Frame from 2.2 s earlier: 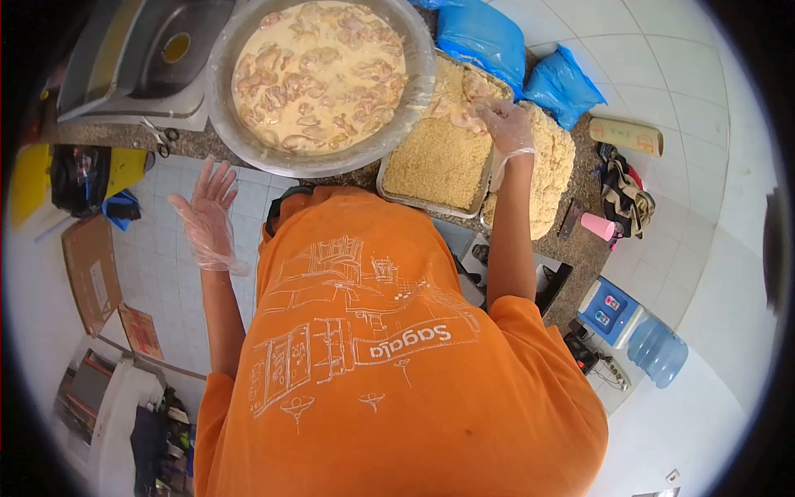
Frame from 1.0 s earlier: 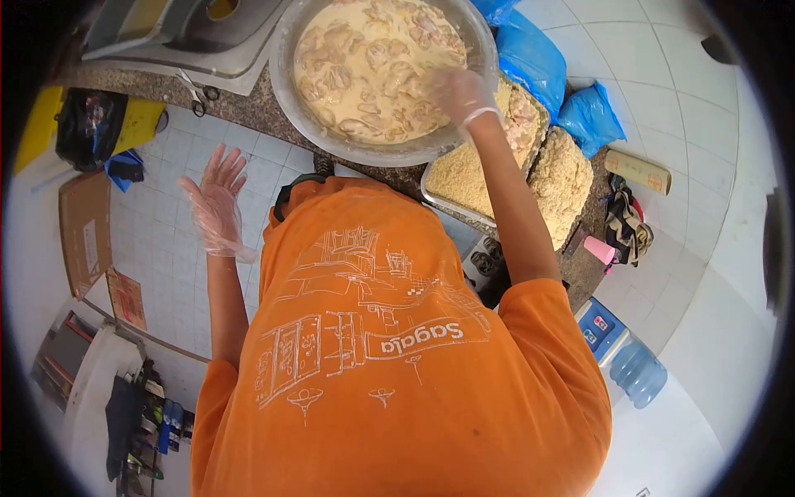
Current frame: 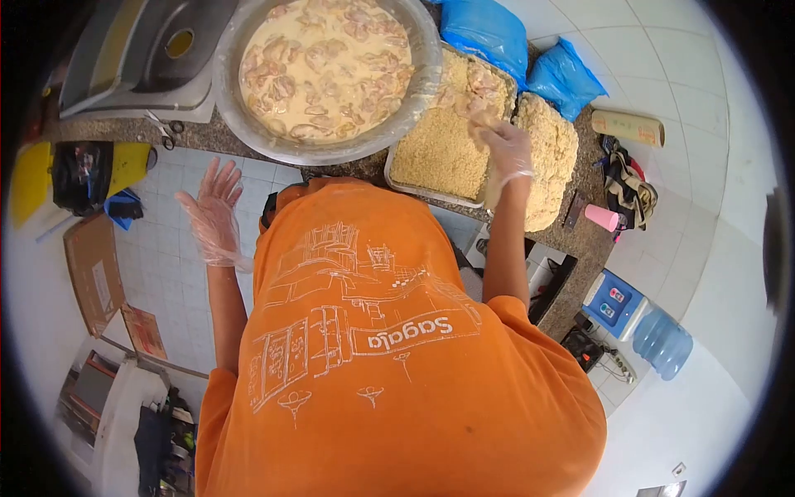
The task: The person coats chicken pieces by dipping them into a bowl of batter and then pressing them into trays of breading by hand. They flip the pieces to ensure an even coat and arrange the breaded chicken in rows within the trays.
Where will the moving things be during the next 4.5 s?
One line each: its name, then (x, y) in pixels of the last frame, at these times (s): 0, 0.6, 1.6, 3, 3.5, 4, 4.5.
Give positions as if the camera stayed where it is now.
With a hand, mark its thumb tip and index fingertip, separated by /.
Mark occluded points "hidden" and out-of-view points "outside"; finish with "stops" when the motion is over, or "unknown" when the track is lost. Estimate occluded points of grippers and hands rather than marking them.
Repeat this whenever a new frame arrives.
battered chicken piece: hidden (364, 74) (404, 48) hidden (429, 123) hidden hidden
battered chicken piece: hidden hidden hidden (342, 76) (491, 121) hidden hidden
left hand: (174, 194)/(217, 159) (152, 223)/(190, 183) (151, 221)/(189, 182) (142, 216)/(183, 177) (177, 190)/(220, 159) (165, 204)/(207, 171) (142, 230)/(179, 192)
right hand: (476, 130)/(476, 128) (356, 72)/(367, 67) (381, 55)/(388, 43) (335, 77)/(348, 71) (500, 120)/(500, 111) (377, 81)/(381, 72) (339, 72)/(351, 62)

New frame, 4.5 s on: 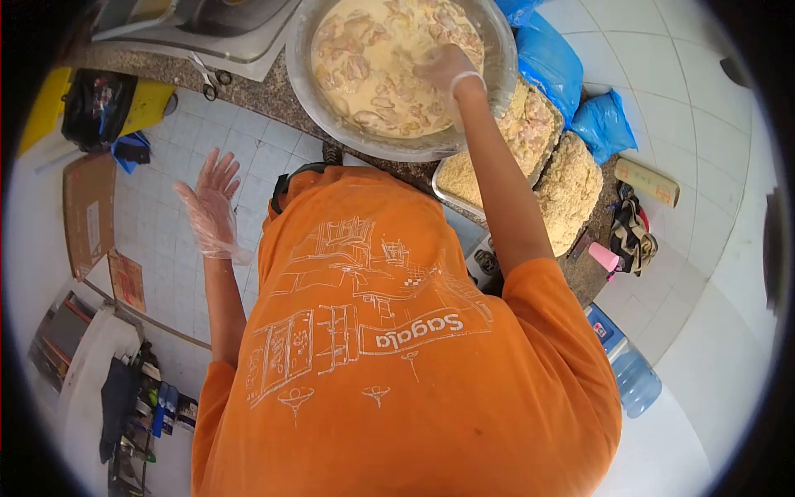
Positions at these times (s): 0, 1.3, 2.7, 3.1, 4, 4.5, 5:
left hand: (173, 186)/(219, 150) (215, 153)/(265, 126) (195, 150)/(245, 126) (163, 187)/(209, 152) (177, 163)/(224, 134) (168, 175)/(215, 138) (229, 188)/(263, 155)
right hand: (418, 70)/(429, 62) (402, 58)/(415, 50) (509, 106)/(517, 96) (405, 68)/(414, 58) (457, 78)/(463, 71) (437, 72)/(444, 71) (530, 152)/(524, 146)

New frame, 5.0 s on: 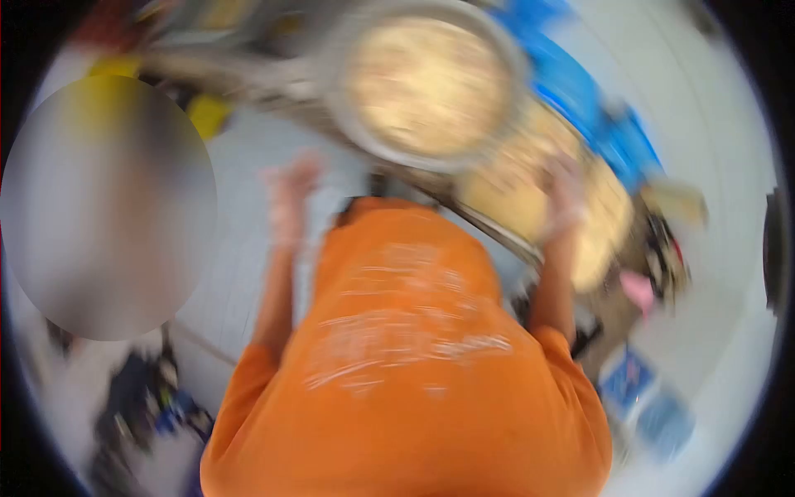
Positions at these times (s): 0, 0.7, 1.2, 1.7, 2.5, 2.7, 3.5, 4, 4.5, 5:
coated chicken piece: hidden (551, 207) (532, 196) hidden hidden hidden hidden hidden hidden hidden
left hand: (276, 174)/(310, 157) (392, 180)/(416, 179) (500, 172)/(488, 188) (493, 181)/(499, 176) (486, 220)/(475, 202) (461, 193)/(477, 172) (483, 236)/(488, 215) (514, 234)/(524, 212) (519, 236)/(494, 217) (509, 212)/(507, 212)
right hand: (550, 165)/(544, 160) (563, 218)/(565, 210) (536, 212)/(528, 207) (518, 229)/(530, 226) (531, 204)/(514, 206) (539, 198)/(517, 193) (525, 222)/(533, 216) (543, 211)/(547, 206) (520, 228)/(521, 226) (525, 208)/(523, 201)

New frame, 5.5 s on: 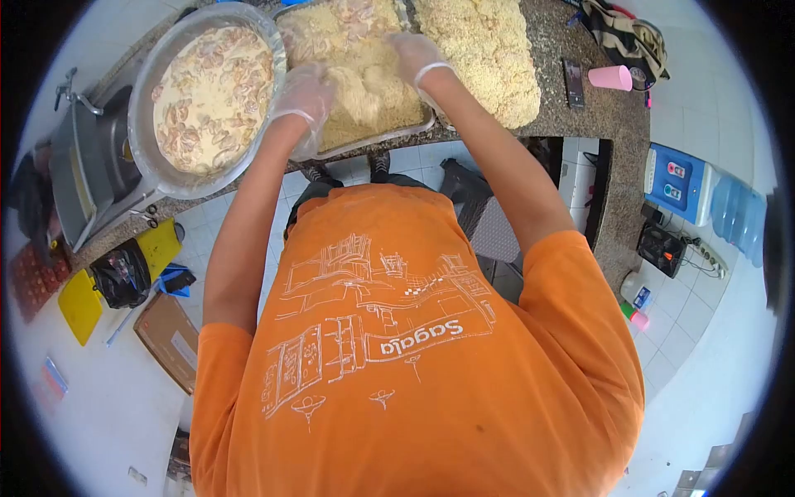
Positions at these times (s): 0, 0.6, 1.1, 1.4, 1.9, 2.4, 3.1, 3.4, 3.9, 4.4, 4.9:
coated chicken piece: hidden hidden hidden hidden hidden hidden (374, 86) outside hidden hidden hidden
coated chicken piece: (355, 96) (350, 92) (346, 89) (344, 87) (344, 87) (466, 37) hidden hidden hidden hidden hidden
left hand: (334, 81)/(320, 81) (364, 118)/(352, 101) (377, 141)/(357, 136) (363, 135)/(342, 128) (299, 152)/(300, 136) (284, 153)/(282, 142) (314, 106)/(323, 94) (291, 124)/(299, 111) (334, 121)/(325, 119) (338, 95)/(323, 67) (339, 132)/(326, 121)
right hand: (388, 70)/(388, 51) (398, 94)/(398, 93) (386, 116)/(387, 116) (390, 87)/(392, 78) (379, 72)/(386, 70) (464, 55)/(475, 36) (376, 63)/(375, 58) (469, 15)/(471, 1) (361, 104)/(377, 96) (353, 72)/(366, 51) (367, 112)/(377, 102)

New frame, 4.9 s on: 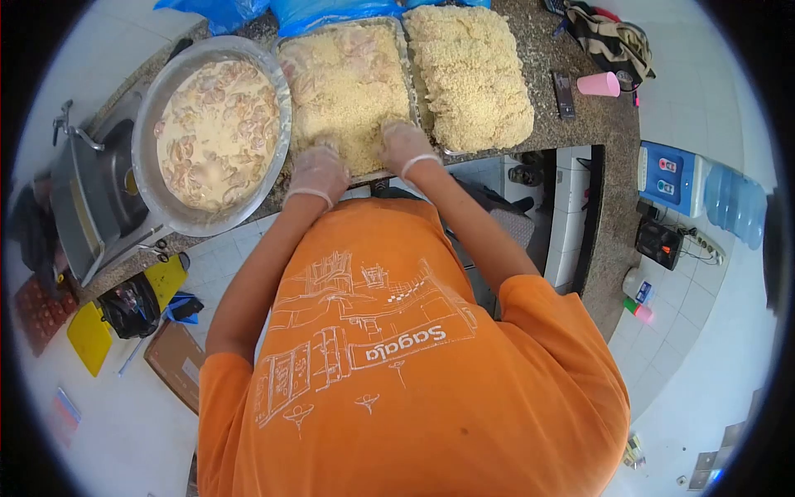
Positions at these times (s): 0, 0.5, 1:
left hand: (346, 165)/(332, 155) (339, 131)/(321, 110) (343, 131)/(339, 125)
right hand: (372, 144)/(380, 133) (366, 119)/(378, 106) (370, 116)/(366, 111)

